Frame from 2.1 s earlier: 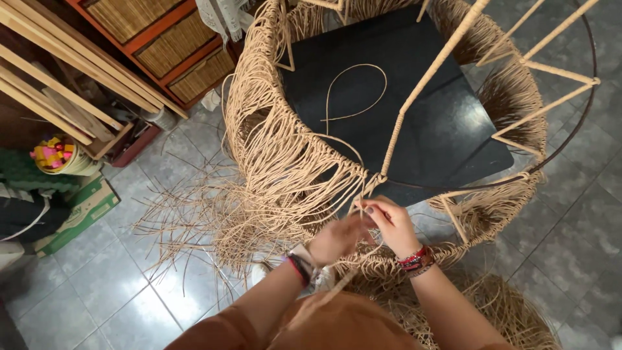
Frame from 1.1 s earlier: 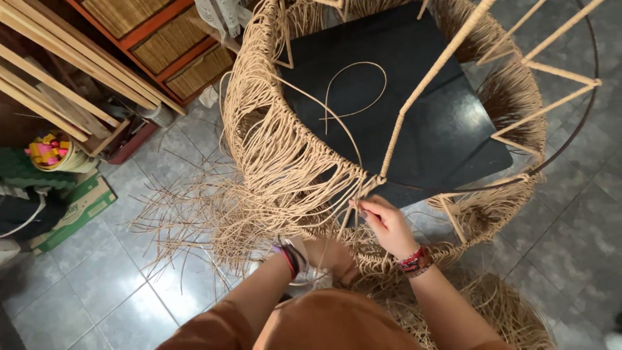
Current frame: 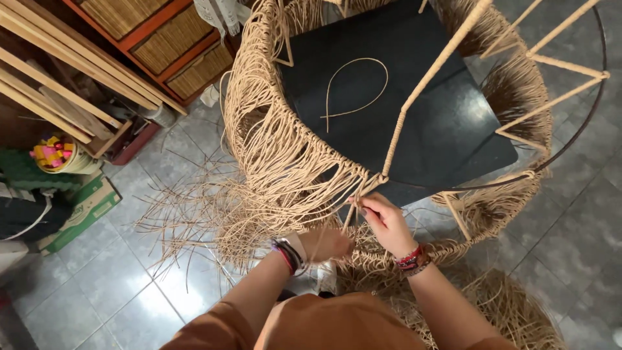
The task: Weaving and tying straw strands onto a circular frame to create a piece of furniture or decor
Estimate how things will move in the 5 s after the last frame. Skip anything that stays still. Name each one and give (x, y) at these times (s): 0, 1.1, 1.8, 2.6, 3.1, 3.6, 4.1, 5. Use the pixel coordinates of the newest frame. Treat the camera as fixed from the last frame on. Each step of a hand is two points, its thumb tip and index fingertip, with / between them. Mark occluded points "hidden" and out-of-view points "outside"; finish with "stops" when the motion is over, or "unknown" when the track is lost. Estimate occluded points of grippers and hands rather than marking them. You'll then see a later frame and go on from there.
long tan straw strand: (352, 207) (384, 159) (375, 168) (328, 193) (316, 194) hidden hidden hidden
left hand: (356, 236)/(360, 239) (373, 150)/(375, 151) (351, 172)/(359, 166) (334, 217)/(340, 211) (271, 232)/(277, 226) (357, 273)/(368, 275) outside outside
right hand: (362, 211)/(355, 202) (381, 207)/(370, 209) (373, 223)/(360, 224) (370, 175)/(372, 173) (373, 183)/(373, 168) (372, 300)/(379, 276) outside outside

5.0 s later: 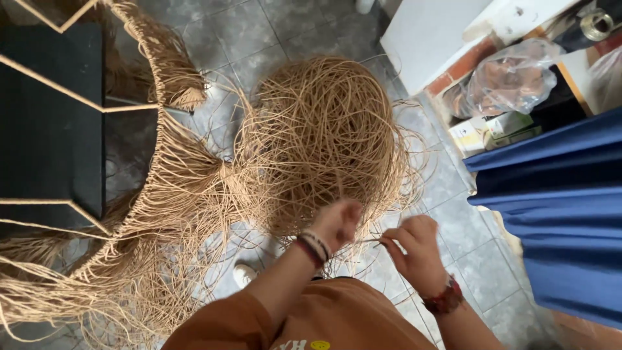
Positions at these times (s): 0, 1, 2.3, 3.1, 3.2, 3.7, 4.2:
long tan straw strand: (365, 240) (363, 245) (393, 221) (387, 261) (381, 258) (355, 213) (350, 226)
left hand: (351, 199)/(363, 208) (337, 181)/(351, 183) (365, 218)/(378, 222) (376, 271)/(373, 278) (367, 275)/(367, 268) (353, 240)/(354, 243) (329, 245)/(347, 216)
right hand: (381, 241)/(384, 239) (381, 262)/(373, 261) (405, 216)/(409, 210) (408, 217)/(378, 213) (393, 217)/(382, 220) (352, 216)/(334, 206) (363, 227)/(358, 245)

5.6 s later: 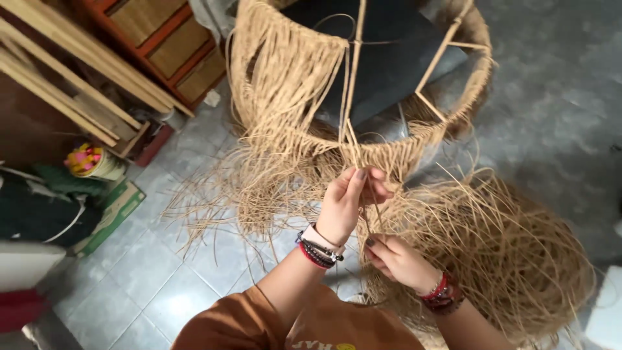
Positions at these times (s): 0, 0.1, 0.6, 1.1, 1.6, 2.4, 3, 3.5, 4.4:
long tan straw strand: (369, 212) (357, 205) (323, 170) (327, 177) (311, 160) (309, 149) (337, 104) (339, 89) (359, 65)
left hand: (363, 173)/(383, 178) (350, 167)/(371, 171) (265, 120)/(281, 132) (272, 161)/(255, 170) (240, 159)/(249, 157) (299, 167)/(296, 127) (318, 114)/(319, 110) (330, 101)/(330, 94) (330, 49)/(333, 46)
right hand: (370, 245)/(368, 256) (359, 241)/(362, 256) (378, 212)/(372, 216) (381, 214)/(377, 219) (361, 186)/(362, 187) (314, 161)/(324, 170) (351, 98)/(343, 101) (358, 81)/(344, 85) (375, 66)/(373, 61)

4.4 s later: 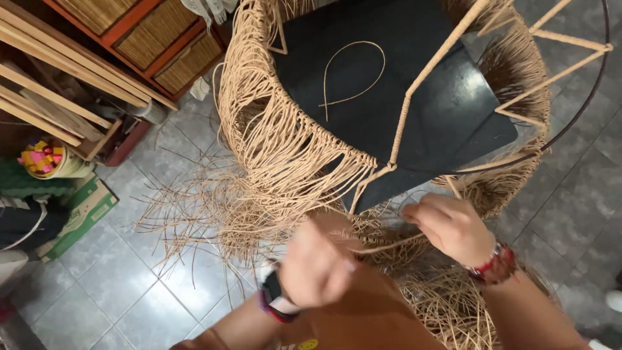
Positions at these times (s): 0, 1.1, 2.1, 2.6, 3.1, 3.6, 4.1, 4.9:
long tan straw strand: (389, 245) (378, 198) (379, 194) (378, 199) (375, 196) (369, 195) (370, 202) (364, 198)
left hand: (352, 249)/(357, 233) (373, 230)/(379, 225) (371, 224)/(368, 235) (382, 248)/(385, 254) (381, 240)/(388, 242) (376, 258)/(392, 252) (384, 254)/(386, 255) (372, 253)/(367, 259)
right hand: (409, 217)/(407, 212) (382, 217)/(373, 206) (381, 206)/(379, 204) (380, 200)/(380, 197) (379, 199)/(373, 196) (376, 199)/(369, 198) stops

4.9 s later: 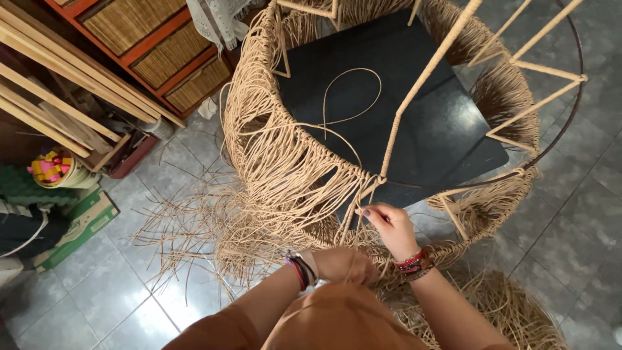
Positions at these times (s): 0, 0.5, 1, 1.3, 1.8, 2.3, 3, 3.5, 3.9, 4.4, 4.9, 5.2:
long tan straw strand: (358, 212) (357, 213) (355, 211) (357, 213) (350, 206) (367, 190) (368, 175) (369, 217) (329, 204) hidden hidden hidden
left hand: (364, 268)/(359, 274) (368, 284)/(362, 295) (361, 276)/(356, 283) (349, 281)/(343, 283) (350, 223)/(344, 212) (369, 160)/(366, 163) (362, 123)/(361, 128) (370, 233)/(377, 238) (324, 222)/(324, 216) (268, 231)/(264, 220) outside outside
right hand: (365, 212)/(360, 212) (367, 213)/(359, 211) (361, 211)/(355, 210) (363, 212)/(358, 211) (352, 205)/(345, 210) (376, 215)/(367, 213) (374, 225)/(366, 230) (372, 244)/(373, 249) (367, 178)/(367, 171) (367, 219)/(373, 195) outside outside

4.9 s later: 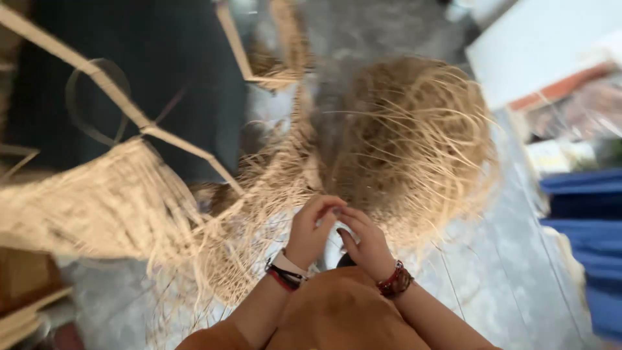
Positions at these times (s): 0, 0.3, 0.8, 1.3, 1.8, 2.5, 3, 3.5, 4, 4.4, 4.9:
long tan straw strand: hidden hidden hidden (533, 187) (533, 184) (546, 198) (579, 195) outside (603, 237) (608, 201) (576, 222)
left hand: (333, 213)/(344, 205) (370, 195)/(379, 188) (432, 196)/(446, 194) (496, 144)/(507, 146) (542, 222)/(539, 203) (532, 247)/(530, 252) (570, 204)/(570, 208) (576, 174)/(589, 179) (575, 156)/(586, 163) (588, 218)/(596, 204) (567, 244)/(563, 248)
right hand: (341, 231)/(337, 216) (422, 203)/(418, 190) (467, 134)/(473, 125) (562, 209)/(566, 226) (541, 181)/(526, 186) (567, 137)/(551, 135) (596, 181)/(560, 185) outside/(601, 225) outside/(600, 242) (621, 191)/(602, 211) (585, 171)/(567, 171)

